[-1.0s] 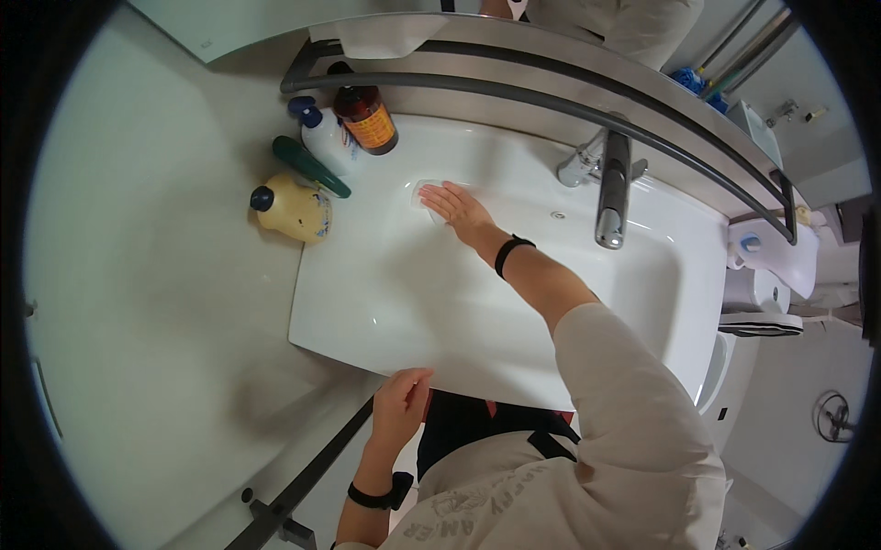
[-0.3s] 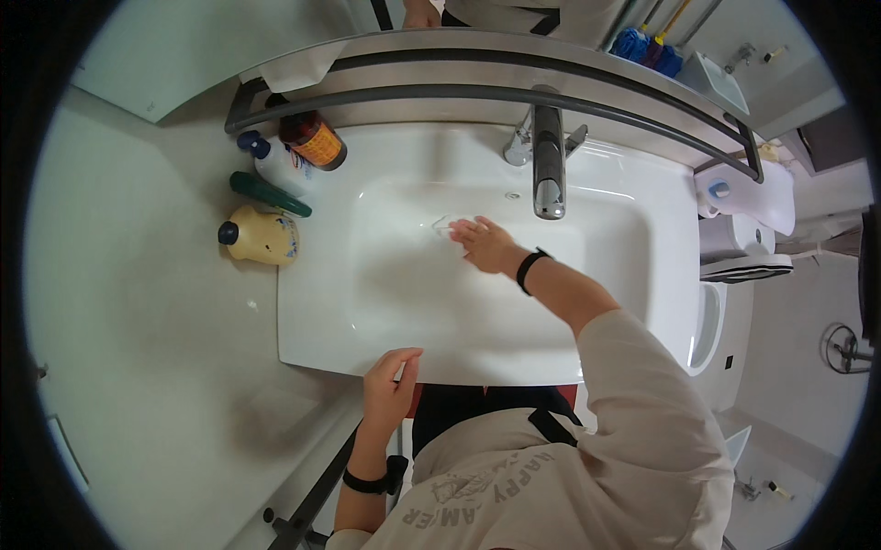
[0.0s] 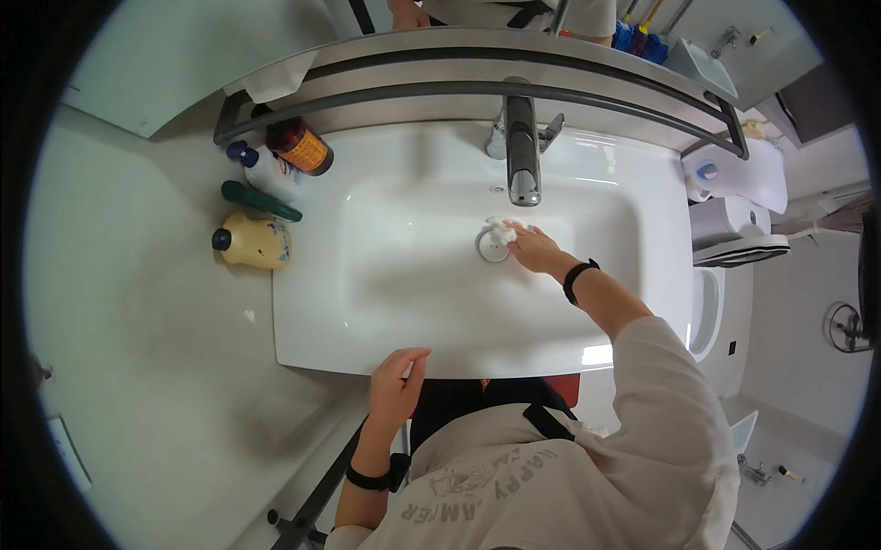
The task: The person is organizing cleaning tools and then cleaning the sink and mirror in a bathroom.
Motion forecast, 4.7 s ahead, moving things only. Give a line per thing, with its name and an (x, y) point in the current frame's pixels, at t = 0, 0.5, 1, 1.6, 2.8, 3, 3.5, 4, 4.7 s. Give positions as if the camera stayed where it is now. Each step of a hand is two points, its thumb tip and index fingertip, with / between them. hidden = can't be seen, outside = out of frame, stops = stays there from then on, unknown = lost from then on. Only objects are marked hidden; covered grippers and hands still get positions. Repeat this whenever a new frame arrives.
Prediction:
white cleaning wipe: (501, 234) (469, 240) (545, 314) (595, 287) (600, 309) (587, 308) (631, 255) (605, 88) (618, 104)
left hand: (421, 355)/(424, 348) (423, 352)/(427, 346) (439, 350)/(442, 345) (549, 294)/(551, 266) (558, 279)/(558, 273) (576, 272)/(574, 269) (639, 320)/(674, 292) (487, 366)/(492, 346) (540, 344)/(547, 331)
right hand: (510, 241)/(506, 229) (475, 245)/(479, 233) (547, 318)/(543, 312) (616, 276)/(589, 289) (630, 320)/(620, 300) (607, 331)/(599, 313) (581, 282)/(578, 260) (609, 64)/(610, 57) (631, 87)/(626, 80)

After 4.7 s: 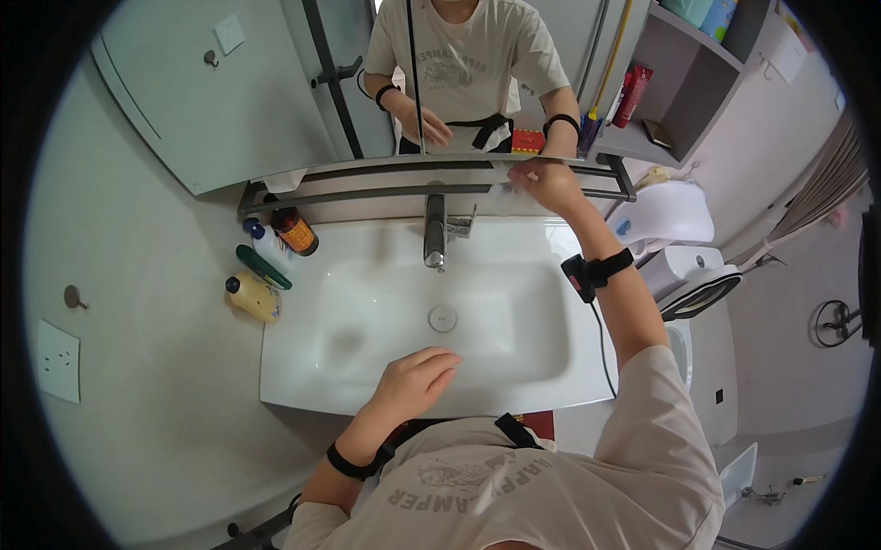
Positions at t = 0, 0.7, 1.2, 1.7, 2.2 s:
left hand: (450, 367)/(455, 356) (494, 200)/(476, 191) (486, 332)/(487, 321) (469, 432)/(464, 427) (586, 438)/(587, 432)
right hand: (515, 170)/(514, 166) (531, 204)/(539, 201) (546, 304)/(544, 298) (551, 495)/(554, 496) (518, 540)/(513, 540)

